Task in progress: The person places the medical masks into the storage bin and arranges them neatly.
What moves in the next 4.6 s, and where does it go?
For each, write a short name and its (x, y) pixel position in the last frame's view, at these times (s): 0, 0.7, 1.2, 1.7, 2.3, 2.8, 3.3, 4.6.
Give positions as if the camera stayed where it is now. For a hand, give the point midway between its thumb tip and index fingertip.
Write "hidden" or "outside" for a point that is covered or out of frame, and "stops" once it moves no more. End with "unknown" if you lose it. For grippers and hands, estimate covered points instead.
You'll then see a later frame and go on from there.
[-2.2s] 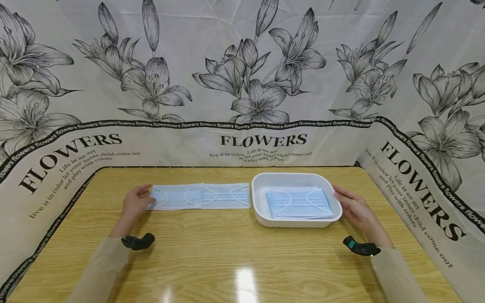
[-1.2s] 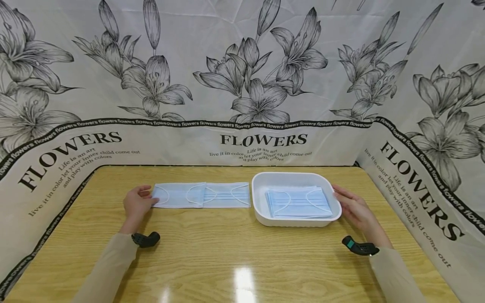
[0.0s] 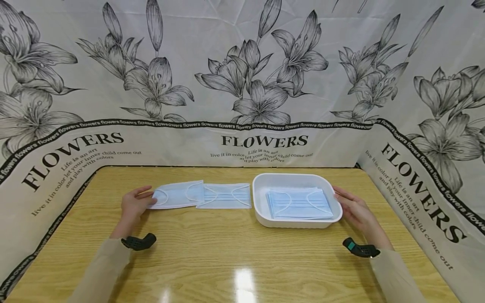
light blue medical mask: (178, 194) (178, 195) (181, 195) (180, 187) (193, 183) (206, 182) (216, 180) (253, 174)
left hand: (163, 193) (162, 190) (165, 190) (162, 184) (173, 180) (186, 179) (197, 173) (236, 164)

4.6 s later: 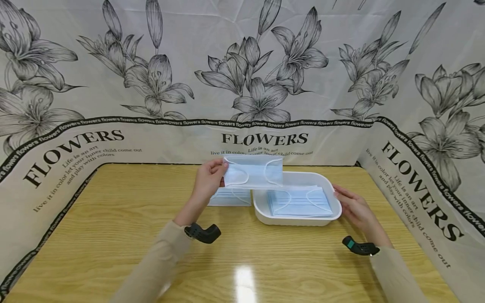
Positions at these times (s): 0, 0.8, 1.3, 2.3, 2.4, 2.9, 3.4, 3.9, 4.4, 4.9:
light blue medical mask: (253, 172) (279, 181) (294, 189) (306, 195) (306, 195) (304, 196) (302, 197) (303, 199) (299, 200) (298, 201)
left hand: (235, 162) (261, 169) (274, 176) (290, 182) (292, 183) (289, 184) (285, 185) (285, 188) (281, 190) (270, 186)

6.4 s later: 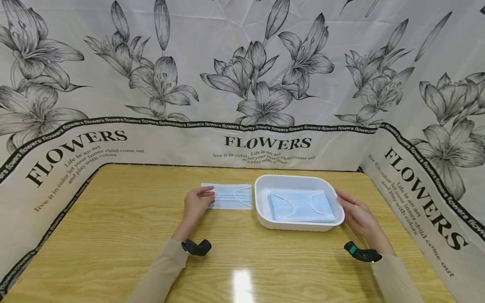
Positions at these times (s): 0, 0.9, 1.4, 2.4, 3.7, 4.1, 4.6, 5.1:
light blue medical mask: (227, 196) (227, 196) (227, 196) (231, 197) (226, 188) (219, 183) (227, 179) (246, 185)
left hand: (222, 191) (209, 187) (209, 189) (215, 192) (208, 181) (201, 174) (208, 168) (226, 173)

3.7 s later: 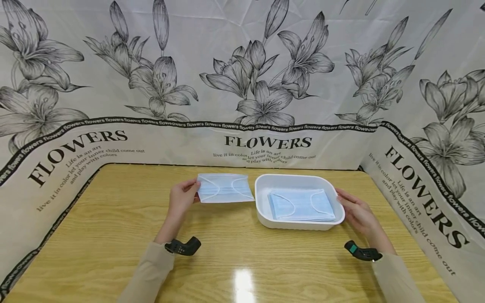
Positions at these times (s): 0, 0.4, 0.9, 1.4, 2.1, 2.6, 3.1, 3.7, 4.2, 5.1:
light blue medical mask: (225, 188) (219, 183) (227, 179) (245, 184) (272, 193) (284, 190) (296, 190) (305, 198) (306, 199) (302, 202)
left hand: (208, 180) (201, 173) (208, 168) (226, 173) (253, 179) (264, 176) (277, 177) (290, 183) (289, 187) (279, 185)

